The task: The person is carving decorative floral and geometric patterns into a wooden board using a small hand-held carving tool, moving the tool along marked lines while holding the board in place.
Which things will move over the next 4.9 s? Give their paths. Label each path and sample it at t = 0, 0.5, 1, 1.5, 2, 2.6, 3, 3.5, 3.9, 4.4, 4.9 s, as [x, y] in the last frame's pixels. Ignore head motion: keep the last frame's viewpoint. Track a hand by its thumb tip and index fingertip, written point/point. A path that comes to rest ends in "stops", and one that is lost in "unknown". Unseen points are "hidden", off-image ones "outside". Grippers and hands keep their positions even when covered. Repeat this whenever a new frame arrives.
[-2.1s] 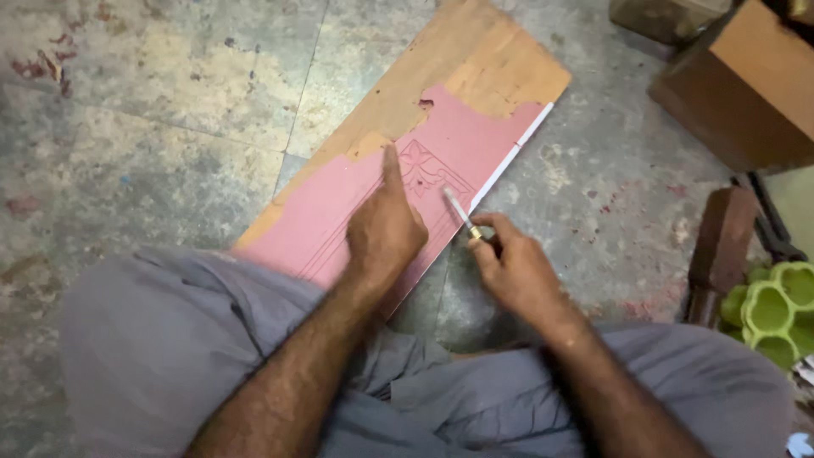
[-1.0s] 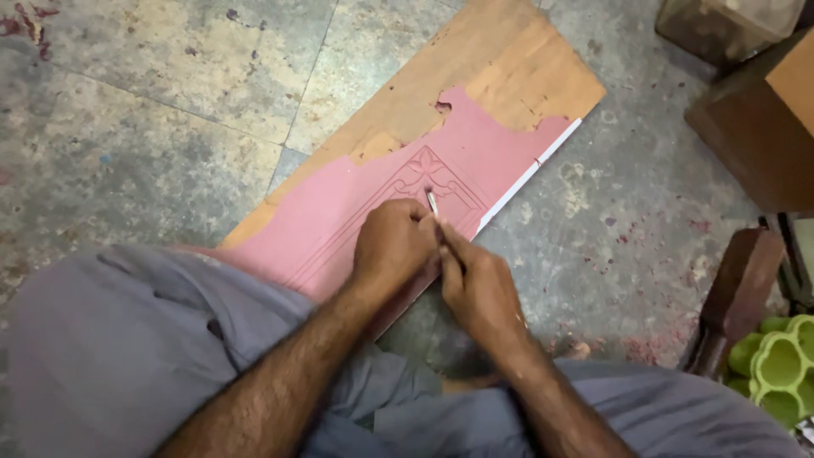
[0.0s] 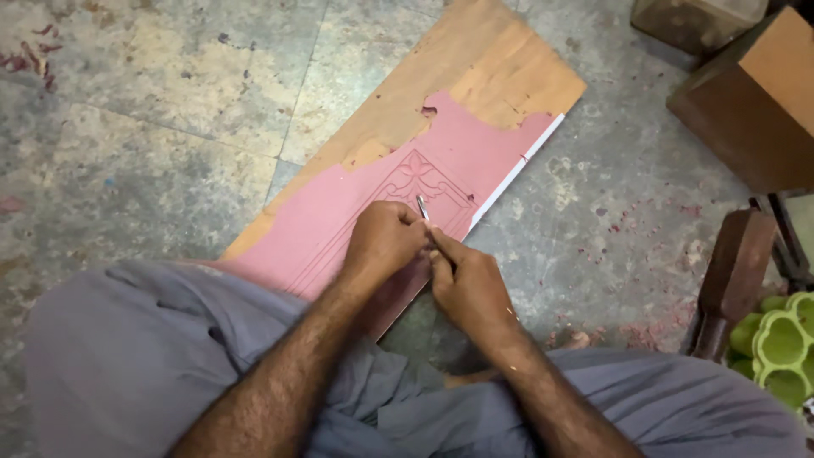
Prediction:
small carving gouge with dark handle: [434, 246] [440, 251] [440, 252] [438, 252] [438, 249] [443, 255] [451, 241] [441, 247] [439, 246] [441, 247] [439, 238]
left hand: [423, 224]/[420, 234] [427, 233]/[423, 244] [427, 233]/[428, 241] [425, 233]/[426, 242] [426, 229]/[426, 240] [430, 234]/[430, 244] [418, 221]/[411, 178] [425, 228]/[427, 238] [429, 224]/[429, 234] [427, 227]/[427, 237] [427, 220]/[428, 227]
right hand: [435, 253]/[432, 227] [443, 256]/[439, 233] [445, 258]/[442, 234] [445, 260]/[442, 237] [445, 258]/[439, 234] [450, 262]/[446, 236] [449, 248]/[451, 227] [449, 258]/[442, 234] [449, 258]/[439, 229] [452, 256]/[441, 234] [450, 243]/[443, 219]

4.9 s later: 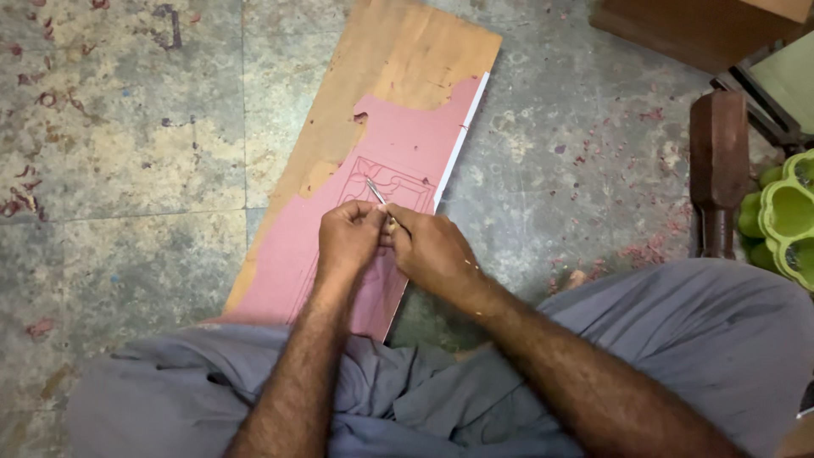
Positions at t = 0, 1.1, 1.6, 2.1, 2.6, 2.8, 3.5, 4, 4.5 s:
left hand: [381, 209]/[385, 215] [378, 218]/[383, 226] [375, 217]/[379, 225] [353, 209]/[333, 177] [379, 217]/[386, 223] [380, 216]/[386, 224] [357, 210]/[334, 183] [380, 216]/[387, 220] [380, 209]/[388, 218]
right hand: [395, 225]/[385, 205] [387, 240]/[378, 220] [385, 239]/[381, 217] [395, 228]/[395, 207] [394, 236]/[388, 213] [393, 234]/[384, 213] [398, 232]/[397, 212] [402, 239]/[395, 220] [394, 227]/[386, 207]

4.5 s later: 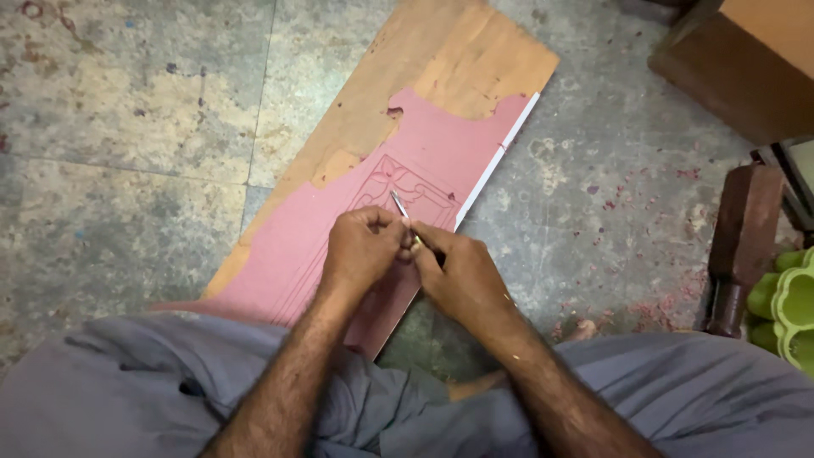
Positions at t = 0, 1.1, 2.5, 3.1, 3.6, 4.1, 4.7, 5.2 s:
small carving gouge with dark handle: [416, 238] [468, 211] [447, 273] [446, 276] [446, 274] [443, 272] stops
left hand: [402, 218]/[408, 228] [397, 262]/[386, 208] [428, 256]/[436, 269] [428, 257]/[434, 270] [427, 255]/[435, 269] stops
right hand: [420, 245]/[412, 220] [464, 229]/[463, 197] [453, 281]/[439, 253] [450, 280]/[438, 255] [450, 281]/[436, 254] [446, 276]/[432, 253] [454, 275]/[444, 253] [448, 271]/[439, 252]

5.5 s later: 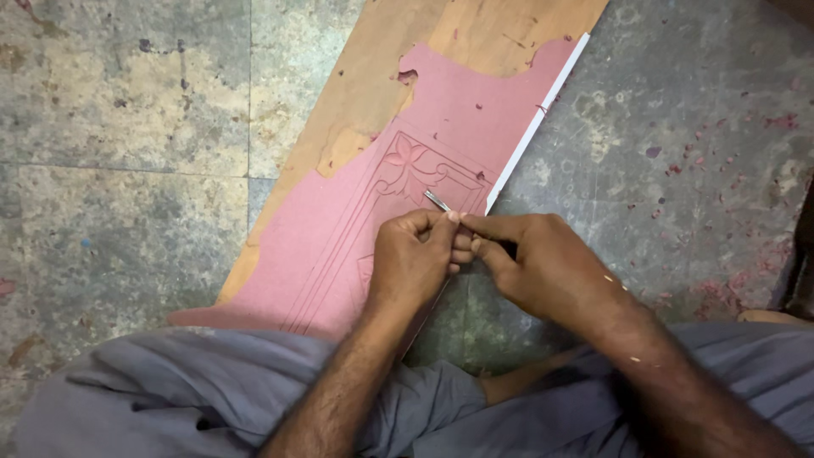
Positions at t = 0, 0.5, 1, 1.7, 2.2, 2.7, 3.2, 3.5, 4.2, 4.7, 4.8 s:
small carving gouge with dark handle: [476, 237] [473, 225] [476, 235] [477, 231] [478, 231] [471, 228] [475, 230] [458, 216] [485, 220] [477, 224] [477, 223]
left hand: [455, 212]/[465, 232] [454, 212]/[466, 225] [455, 211]/[464, 233] [453, 210]/[464, 225] [453, 211]/[462, 227] [452, 207]/[459, 224] [452, 210]/[459, 228] [440, 197]/[448, 215] [433, 209]/[430, 206] [453, 202]/[459, 217] [452, 203]/[458, 216]
right hand: [477, 245]/[464, 219] [474, 236]/[468, 205] [483, 247]/[465, 217] [481, 240]/[469, 214] [480, 241]/[468, 214] [473, 240]/[462, 217] [476, 240]/[464, 220] [464, 227]/[454, 200] [484, 229]/[477, 202] [487, 233]/[469, 210] [485, 233]/[469, 208]

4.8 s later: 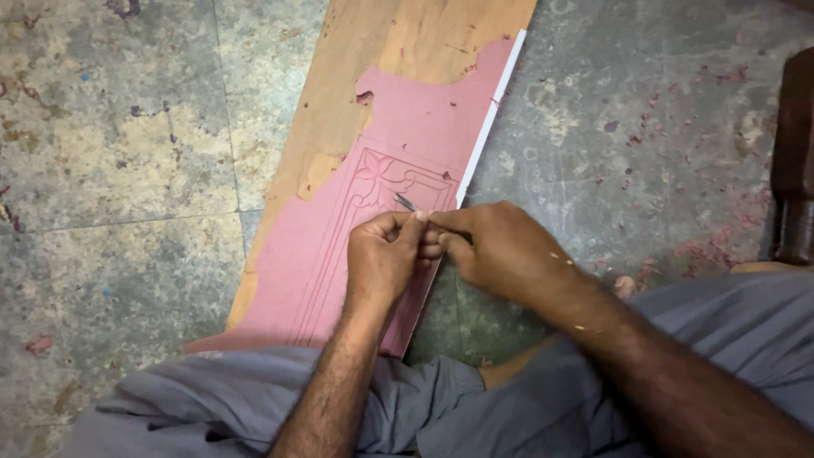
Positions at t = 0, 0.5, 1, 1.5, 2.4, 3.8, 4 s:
small carving gouge with dark handle: [444, 230] [435, 231] [438, 232] [424, 213] [454, 180] [392, 265] [391, 266]
left hand: [420, 215]/[429, 226] [416, 212]/[424, 226] [417, 215]/[425, 227] [405, 203]/[412, 204] [402, 230]/[388, 187] [385, 227]/[381, 235] [383, 225]/[381, 232]
right hand: [446, 239]/[432, 217] [437, 243]/[426, 224] [442, 240]/[426, 222] [424, 225]/[419, 193] [449, 193]/[451, 163] [376, 281]/[394, 235] [376, 281]/[392, 236]

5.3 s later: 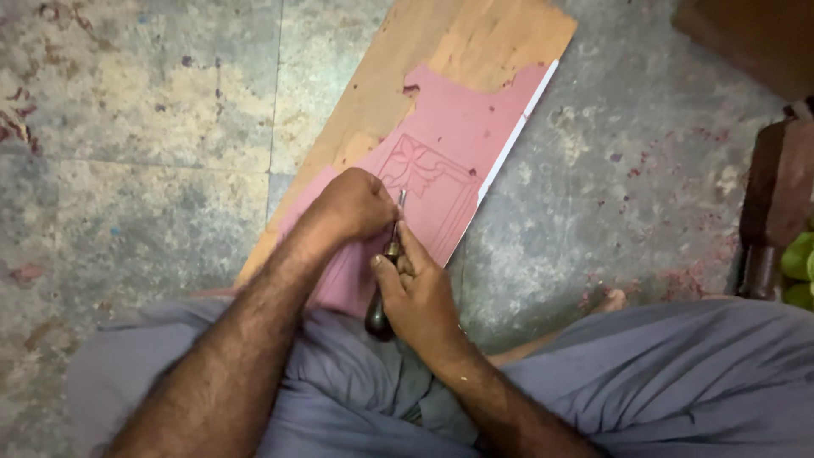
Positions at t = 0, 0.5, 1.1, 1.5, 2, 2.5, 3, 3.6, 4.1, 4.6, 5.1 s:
small carving gouge with dark handle: [393, 249] [410, 239] [391, 253] [390, 249] [389, 249] [390, 248] [400, 236] [397, 240] [405, 238] [397, 235] [399, 233]
left hand: [397, 210]/[387, 216] [392, 210]/[402, 162] [394, 218]/[386, 223] [394, 215]/[388, 227] [390, 216]/[385, 230] [393, 217]/[387, 231] [399, 211]/[389, 224] [399, 210]/[392, 219] [407, 200]/[393, 207] [399, 207]/[384, 211] [405, 202]/[390, 206]
right hand: [377, 262]/[396, 223] [401, 252]/[419, 218] [376, 262]/[398, 222] [375, 258]/[399, 221] [374, 258]/[397, 223] [375, 254]/[397, 221] [390, 246]/[404, 204] [382, 249]/[401, 214] [393, 245]/[406, 202] [382, 245]/[396, 211] [395, 241]/[401, 198]

